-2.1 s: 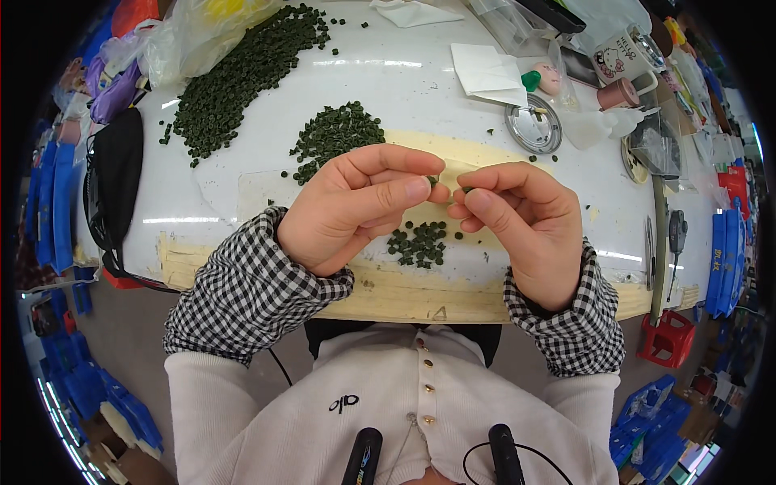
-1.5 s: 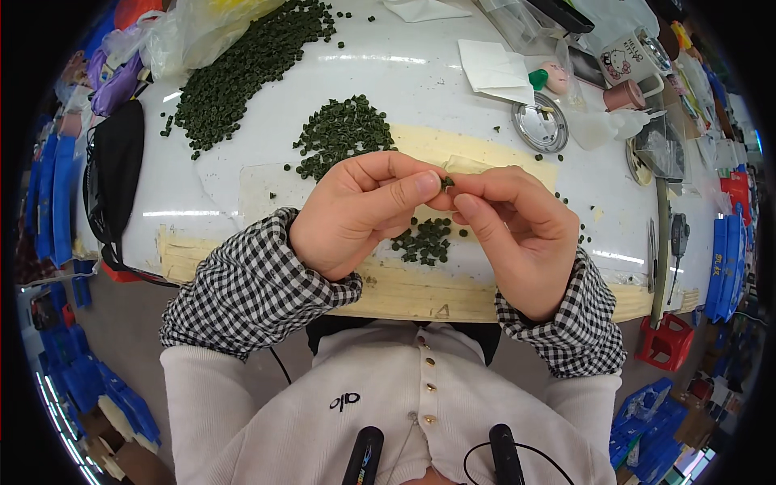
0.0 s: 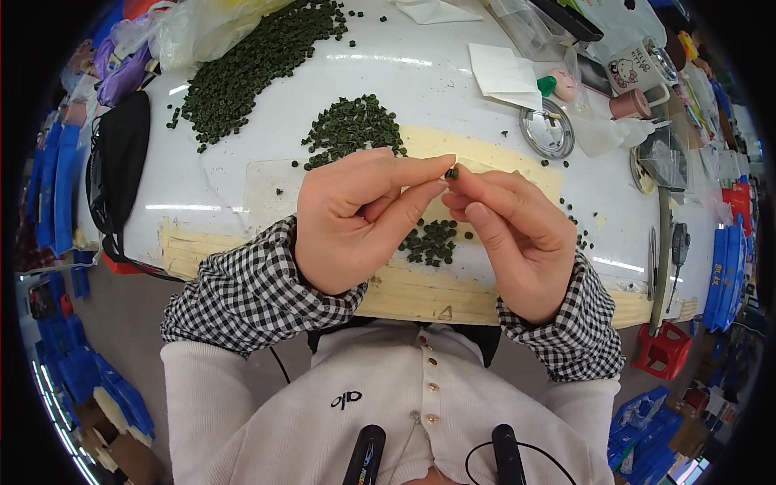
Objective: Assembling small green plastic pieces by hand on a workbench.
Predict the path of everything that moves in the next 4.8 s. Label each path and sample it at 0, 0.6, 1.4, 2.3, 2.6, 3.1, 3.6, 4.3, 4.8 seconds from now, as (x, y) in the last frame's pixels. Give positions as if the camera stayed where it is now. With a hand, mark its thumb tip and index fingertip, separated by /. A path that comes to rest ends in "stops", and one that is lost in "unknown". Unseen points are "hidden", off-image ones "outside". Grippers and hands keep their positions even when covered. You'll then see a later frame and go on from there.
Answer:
small green plastic piece: (450, 175) (447, 181) (447, 173) (463, 205) (467, 218) (467, 218) (463, 205) (453, 183) (451, 187)
small green plastic disc: (455, 173) (451, 180) (452, 173) (467, 205) (471, 219) (471, 218) (468, 205) (457, 182) (455, 187)
thin glue applicator needle: hidden hidden (506, 181) (528, 201) (502, 215) (500, 215) (501, 182) stops
left hand: (426, 195)/(445, 165) (425, 194)/(442, 168) (428, 188)/(440, 165) (442, 215)/(455, 196) (448, 226)/(459, 211) (448, 226)/(460, 210) (442, 215)/(456, 195) (427, 194)/(446, 170) (427, 196)/(448, 171)
right hand: (472, 214)/(455, 173) (468, 217)/(452, 180) (528, 183)/(534, 163) (557, 195)/(560, 180) (517, 206)/(515, 194) (517, 200)/(516, 192) (516, 174)/(526, 166) (480, 225)/(463, 185) (477, 227)/(459, 192)

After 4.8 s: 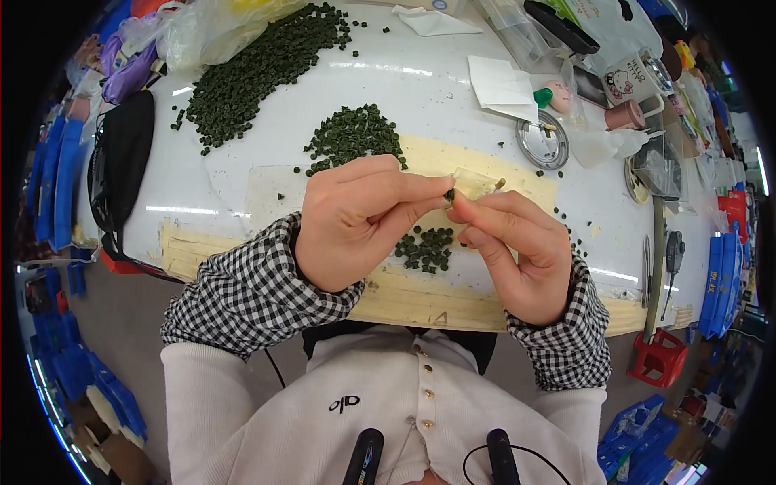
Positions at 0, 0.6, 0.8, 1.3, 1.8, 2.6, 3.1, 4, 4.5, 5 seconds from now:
small green plastic piece: hidden hidden hidden hidden hidden (440, 189) (478, 204) (471, 199) (471, 196) (468, 191)
left hand: (425, 203)/(446, 180) (422, 240)/(432, 229) (432, 224)/(434, 220) (423, 185)/(434, 191) (404, 154)/(429, 164) (425, 177)/(448, 182) (460, 203)/(483, 201) (450, 197)/(467, 186) (450, 197)/(468, 187) (446, 190)/(465, 181)
right hand: (473, 234)/(456, 200) (561, 221)/(566, 217) (563, 216)/(570, 214) (558, 207)/(564, 208) (565, 209)/(568, 209) (556, 190)/(567, 191) (591, 204)/(591, 187) (504, 221)/(489, 196) (507, 219)/(498, 196) (501, 217)/(497, 195)

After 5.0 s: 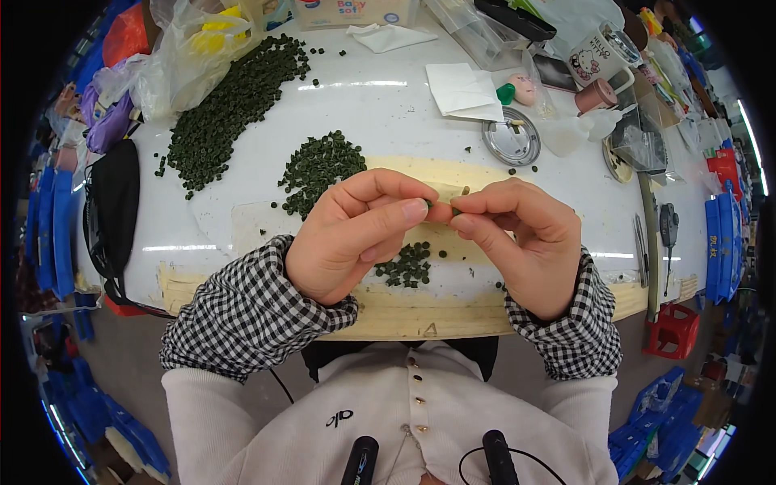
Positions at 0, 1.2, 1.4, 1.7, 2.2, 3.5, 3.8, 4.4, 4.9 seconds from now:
thin glue applicator needle: (466, 192) (466, 192) (466, 192) (466, 192) (466, 192) (466, 192) (462, 192) (478, 215) (483, 207)
small green plastic piece: (429, 205) (437, 218) (432, 208) (431, 202) (433, 201) (431, 199) (432, 201) (444, 222) (444, 222)
small green plastic disc: (456, 212) (443, 214) (437, 207) (435, 201) (437, 199) (436, 198) (437, 201) (448, 222) (447, 222)
left hand: (408, 207)/(425, 196) (417, 236)/(420, 218) (414, 228)/(419, 209) (419, 217)/(424, 197) (411, 218)/(421, 193) (415, 219)/(420, 194) (416, 219)/(422, 195) (425, 235)/(431, 215) (424, 234)/(430, 215)
right hand: (468, 225)/(460, 204) (459, 230)/(450, 214) (459, 236)/(443, 214) (461, 234)/(443, 201) (461, 235)/(442, 198) (491, 195)/(494, 165) (470, 199)/(477, 185) (504, 200)/(490, 192) (509, 191)/(500, 184)

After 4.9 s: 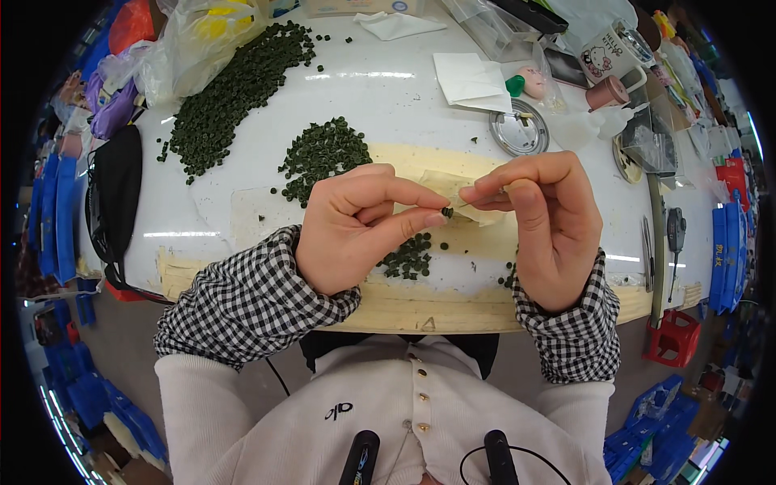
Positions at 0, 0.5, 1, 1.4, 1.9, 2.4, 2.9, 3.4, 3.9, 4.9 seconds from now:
thin glue applicator needle: (487, 198) (472, 187) stops
small green plastic piece: (446, 212) (437, 193) (433, 190) stops
small green plastic disc: (450, 212) (441, 193) stops
left hand: (425, 225)/(433, 205) (419, 211)/(424, 187) (412, 204)/(423, 182) stops
right hand: (515, 182)/(505, 175) (493, 183)/(494, 165) (464, 230)/(440, 189) (464, 232)/(441, 191) (471, 227)/(441, 193) (467, 231)/(438, 201) (467, 230)/(437, 196) (467, 230)/(438, 192) (459, 237)/(436, 199) (470, 228)/(438, 201)

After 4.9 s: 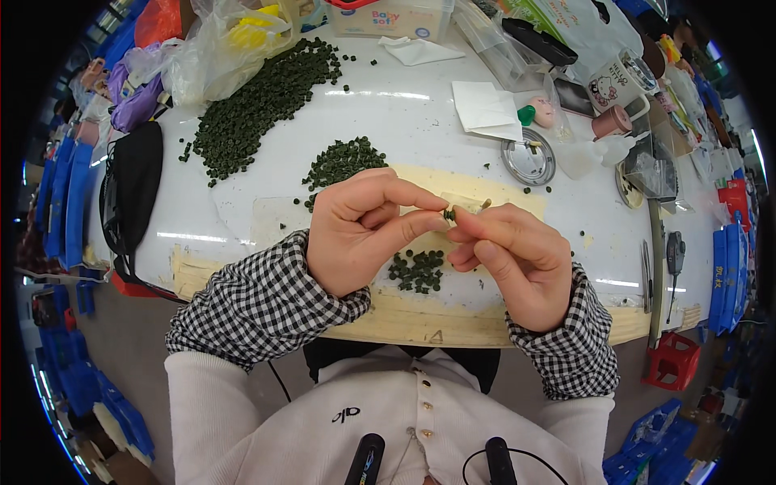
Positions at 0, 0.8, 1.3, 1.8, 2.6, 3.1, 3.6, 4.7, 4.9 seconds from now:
left hand: (430, 226)/(437, 207) (429, 238)/(430, 225) (431, 243)/(429, 228) (431, 232)/(436, 211) (431, 225)/(440, 202) (408, 258)/(415, 251) (375, 169)/(396, 150) (427, 222)/(459, 225) (433, 224)/(460, 230)
right hand: (481, 246)/(454, 220) (483, 242)/(455, 216) (482, 244)/(454, 215) (481, 244)/(457, 215) (491, 243)/(476, 208) (552, 235)/(557, 232) (542, 231)/(547, 229) (557, 213)/(555, 195) (530, 232)/(525, 210)

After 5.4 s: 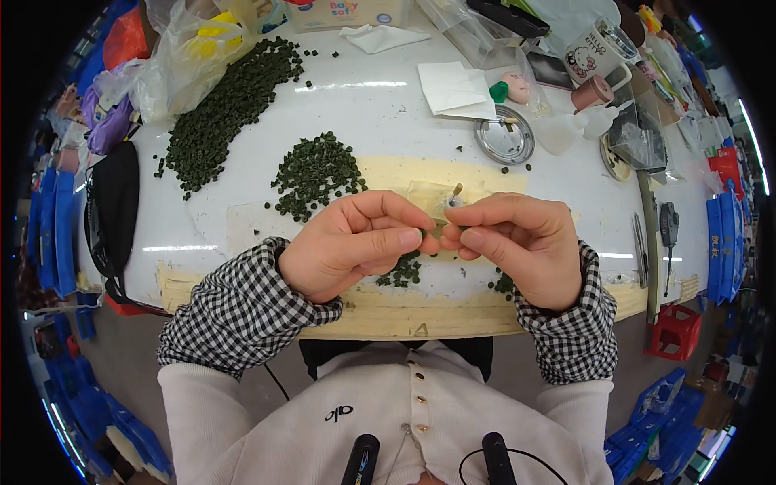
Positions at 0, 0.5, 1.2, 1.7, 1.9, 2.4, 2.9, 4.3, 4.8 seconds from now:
small green plastic piece: (423, 233) (425, 232) (422, 222) (424, 226) (420, 218) (421, 224) (422, 226) (421, 217) (421, 245)
small green plastic disc: (463, 229) (459, 229) hidden hidden hidden (444, 227) (452, 227) (427, 217) (426, 243)
left hand: (407, 233)/(424, 223) (408, 237)/(424, 222) (408, 225)/(415, 213) (409, 231)/(419, 218) (404, 223)/(412, 211) (406, 228)/(411, 216) (407, 232)/(417, 216) (403, 232)/(405, 218) (404, 252)/(411, 233)
right hand: (471, 239)/(449, 211) (469, 235)/(450, 219) (461, 228)/(462, 212) (451, 238)/(443, 216) (450, 237)/(433, 215) (455, 237)/(436, 215) (458, 236)/(449, 218) (448, 247)/(430, 217) (437, 277)/(430, 233)

